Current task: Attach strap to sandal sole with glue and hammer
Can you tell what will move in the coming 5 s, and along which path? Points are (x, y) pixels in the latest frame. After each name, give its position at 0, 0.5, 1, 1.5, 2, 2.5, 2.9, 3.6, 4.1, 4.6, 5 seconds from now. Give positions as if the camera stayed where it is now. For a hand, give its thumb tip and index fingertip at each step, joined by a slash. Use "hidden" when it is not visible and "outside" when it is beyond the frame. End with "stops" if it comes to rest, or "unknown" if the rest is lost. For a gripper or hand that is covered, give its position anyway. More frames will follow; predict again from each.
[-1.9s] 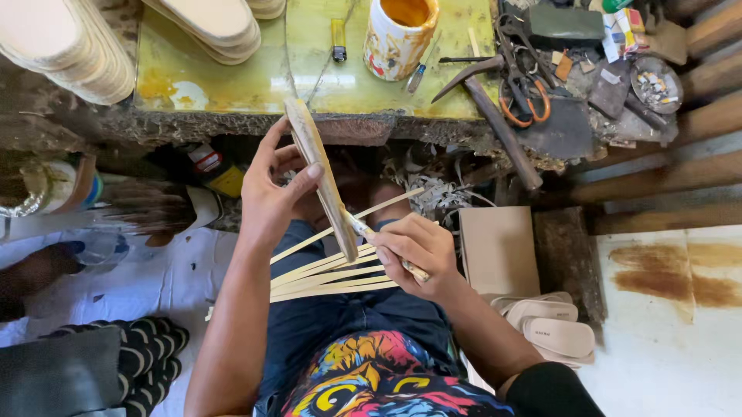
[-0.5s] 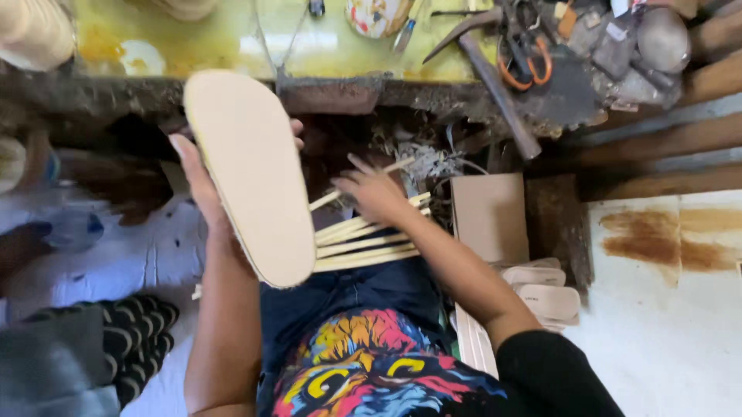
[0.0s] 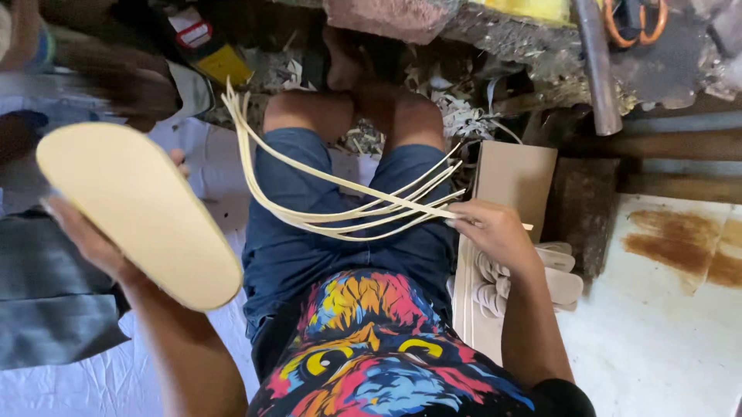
beige sandal sole: (139, 215) (187, 191) (343, 20) (402, 40) stops
bunch of cream strips: (330, 222) (330, 222) (330, 222) (330, 222) (304, 263) (292, 251) (318, 242) (351, 248) (344, 245) stops
single cream strip: (354, 188) (342, 164) (335, 166) (335, 166) (320, 151) (499, 164) (527, 213) (517, 176) (327, 156) (345, 141) (351, 157)
left hand: (51, 205)/(134, 143) (120, 152)/(153, 124) (232, 71)/(258, 30) (213, 176)/(226, 185) (248, 208)/(232, 192) (213, 236)/(216, 237) (282, 269)/(242, 208) (349, 250)/(374, 237) (161, 136)/(198, 133) (306, 112)/(310, 116) (371, 177)/(356, 146)
right hand: (454, 223)/(449, 212) (397, 198)/(394, 173) (381, 127)/(405, 71) (422, 113)/(424, 99) (378, 151)/(377, 150) (566, 194)/(564, 189) (645, 225)/(628, 208) (613, 201)/(618, 186) (426, 155)/(426, 143) (311, 136)/(316, 101) (352, 103)/(338, 101)

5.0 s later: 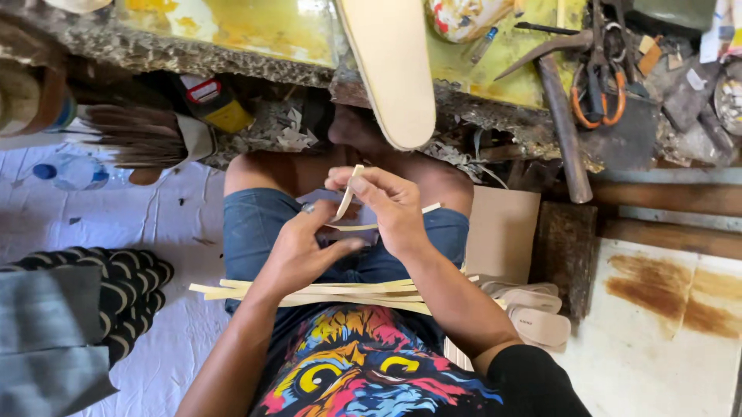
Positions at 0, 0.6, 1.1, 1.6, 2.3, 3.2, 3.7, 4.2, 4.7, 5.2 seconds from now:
beige sandal sole: (388, 58) (387, 42) (331, 237) (281, 196) (205, 188) (255, 205) (266, 205) stops
single cream strip: (348, 220) (415, 200) (430, 217) (403, 283) (409, 235) (307, 236) stops
left hand: (366, 241)/(353, 212) (347, 124)/(351, 101) (287, 236)/(338, 217) (213, 202)/(241, 183) (173, 184)/(169, 160) (262, 209)/(235, 141) (268, 193)/(248, 142) (275, 192)/(256, 140) (277, 192)/(254, 144) (269, 194)/(251, 145)
right hand: (350, 182)/(337, 179) (418, 134)/(422, 122) (411, 198)/(407, 181) (373, 242)/(361, 252) (451, 164)/(449, 167) (307, 208)/(299, 205) (313, 197)/(315, 173) (301, 197)/(303, 180) stops

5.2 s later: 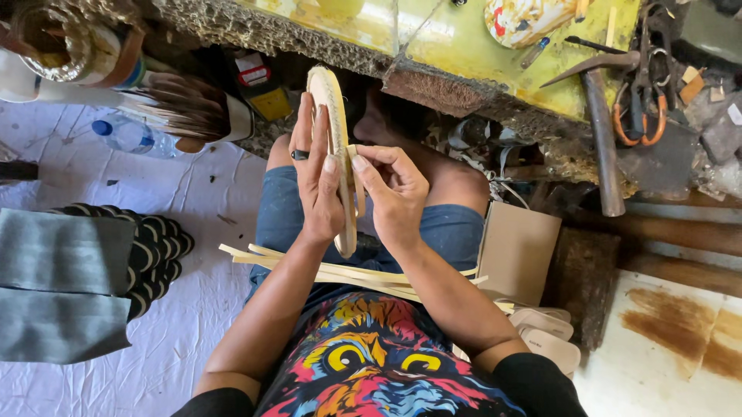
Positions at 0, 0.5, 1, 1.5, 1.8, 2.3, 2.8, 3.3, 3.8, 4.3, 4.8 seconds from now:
beige sandal sole: (336, 160) (336, 158) (334, 159) (339, 159) (332, 160) (316, 163) (313, 166) (310, 165) (298, 172) stops
single cream strip: (359, 197) (354, 196) (354, 196) (367, 195) (353, 197) (338, 195) (337, 192) (332, 187) (330, 210) stops
left hand: (330, 154)/(323, 106) (333, 153)/(323, 108) (328, 157)/(319, 109) (332, 153)/(325, 106) (322, 152)/(312, 109) (303, 156)/(293, 117) (300, 158)/(289, 120) (301, 157)/(280, 123) (291, 160)/(271, 135) (288, 162)/(271, 135) (281, 167)/(269, 135)
right hand: (354, 159)/(357, 144) (348, 160)/(349, 148) (350, 158)/(349, 146) (361, 157)/(358, 148) (345, 154)/(343, 146) (330, 165)/(324, 149) (328, 170)/(320, 149) (323, 170)/(314, 150) (321, 190)/(311, 173) stops

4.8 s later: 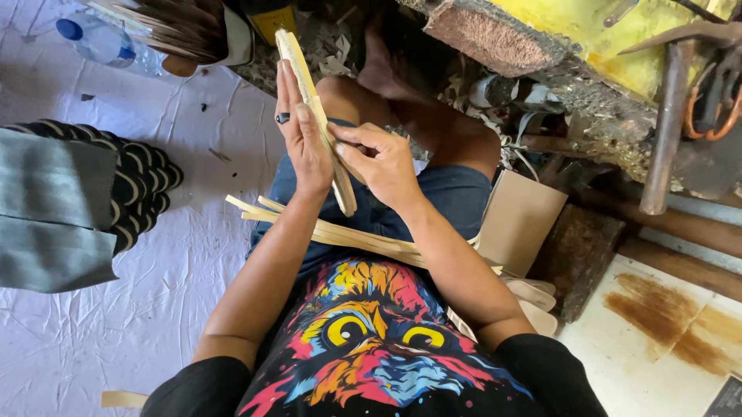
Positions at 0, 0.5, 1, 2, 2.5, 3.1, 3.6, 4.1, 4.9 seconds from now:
beige sandal sole: (318, 122) (323, 121) (321, 124) (329, 127) (329, 132) (320, 130) (311, 134) stops
single cream strip: (351, 169) (348, 161) (344, 163) (348, 170) (353, 175) (352, 177) (333, 169) (344, 181) (335, 168)
left hand: (299, 112)/(286, 69) (304, 110)/(294, 69) (308, 117)/(298, 73) (315, 118)/(309, 74) (317, 122)/(309, 80) (332, 124)/(279, 69) (320, 125)/(279, 78) (317, 125)/(271, 79) (316, 124)/(271, 78)
right hand: (337, 148)/(330, 127) (338, 122)/(336, 128) (338, 111)/(331, 114) (344, 116)/(342, 125) (336, 118)/(337, 123) (343, 165)/(338, 145) (335, 164)/(331, 147) (339, 169)/(333, 154) (341, 167)/(335, 155)

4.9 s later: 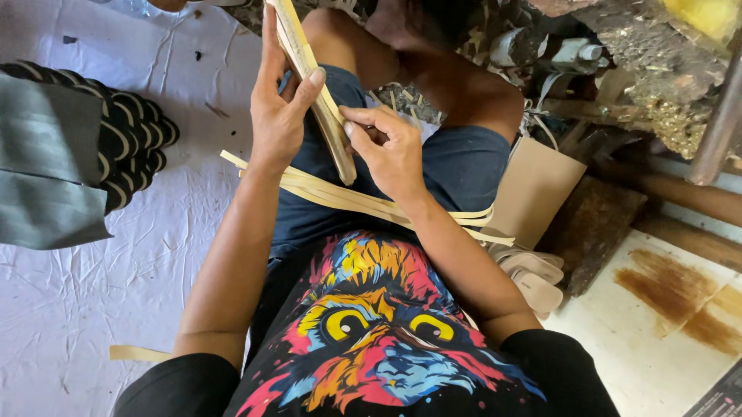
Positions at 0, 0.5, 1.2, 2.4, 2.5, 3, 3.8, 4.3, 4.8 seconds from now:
beige sandal sole: (314, 87) (311, 86) (310, 86) (303, 87) (293, 77) (287, 60) (293, 59) (288, 56) (285, 54)
single cream strip: (341, 125) (330, 122) (332, 123) (343, 139) (326, 118) (321, 105) (320, 105) (316, 97) (311, 90)
left hand: (321, 70)/(267, 11) (319, 70)/(263, 14) (319, 69)/(257, 12) (304, 68)/(243, 16) (297, 62)/(230, 20) (311, 56)/(246, 10) (318, 57)/(245, 3) (311, 56)/(238, 5) (310, 56)/(242, 6)
right hand: (349, 124)/(341, 110) (339, 131)/(333, 118) (347, 137)/(340, 123) (332, 92)/(334, 107) (321, 139)/(327, 112) (332, 118)/(325, 97) (332, 122)/(326, 101) (318, 108)/(319, 86) (315, 85)/(322, 96)

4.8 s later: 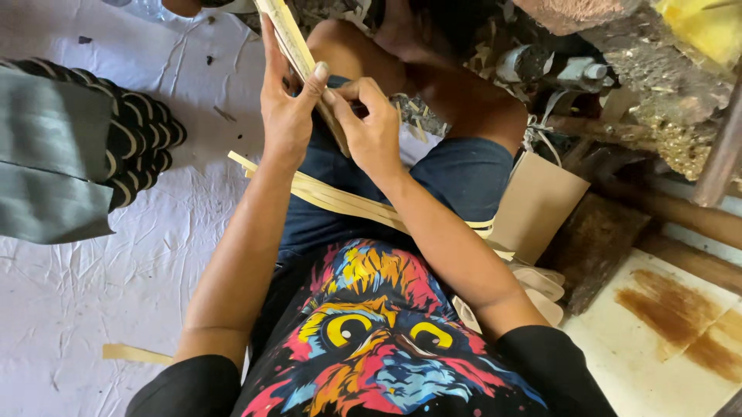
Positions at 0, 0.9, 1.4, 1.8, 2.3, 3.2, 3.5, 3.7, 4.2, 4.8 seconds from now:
beige sandal sole: (301, 64) (292, 59) (290, 57) (294, 61) (290, 59) (286, 44) (287, 48) (307, 42) (340, 61) (335, 59)
single cream strip: (325, 98) (321, 104) (322, 107) (324, 110) (321, 108) (322, 97) (331, 101) (371, 99) (404, 139) (377, 105)
left hand: (325, 66)/(263, 17) (294, 44)/(254, 13) (286, 39)/(251, 11) (292, 45)/(256, 16) (284, 41)/(252, 16) (278, 24)/(259, 18) (272, 22)/(263, 14) (294, 45)/(274, 31) (375, 114)/(372, 48) (368, 106)/(362, 35)
right hand: (329, 94)/(334, 105) (337, 119)/(331, 97) (342, 126)/(333, 105) (344, 131)/(335, 114) (338, 134)/(331, 112) (341, 120)/(334, 107) (329, 133)/(341, 102) (363, 110)/(370, 84) (404, 118)/(398, 94) (386, 114)/(384, 83)

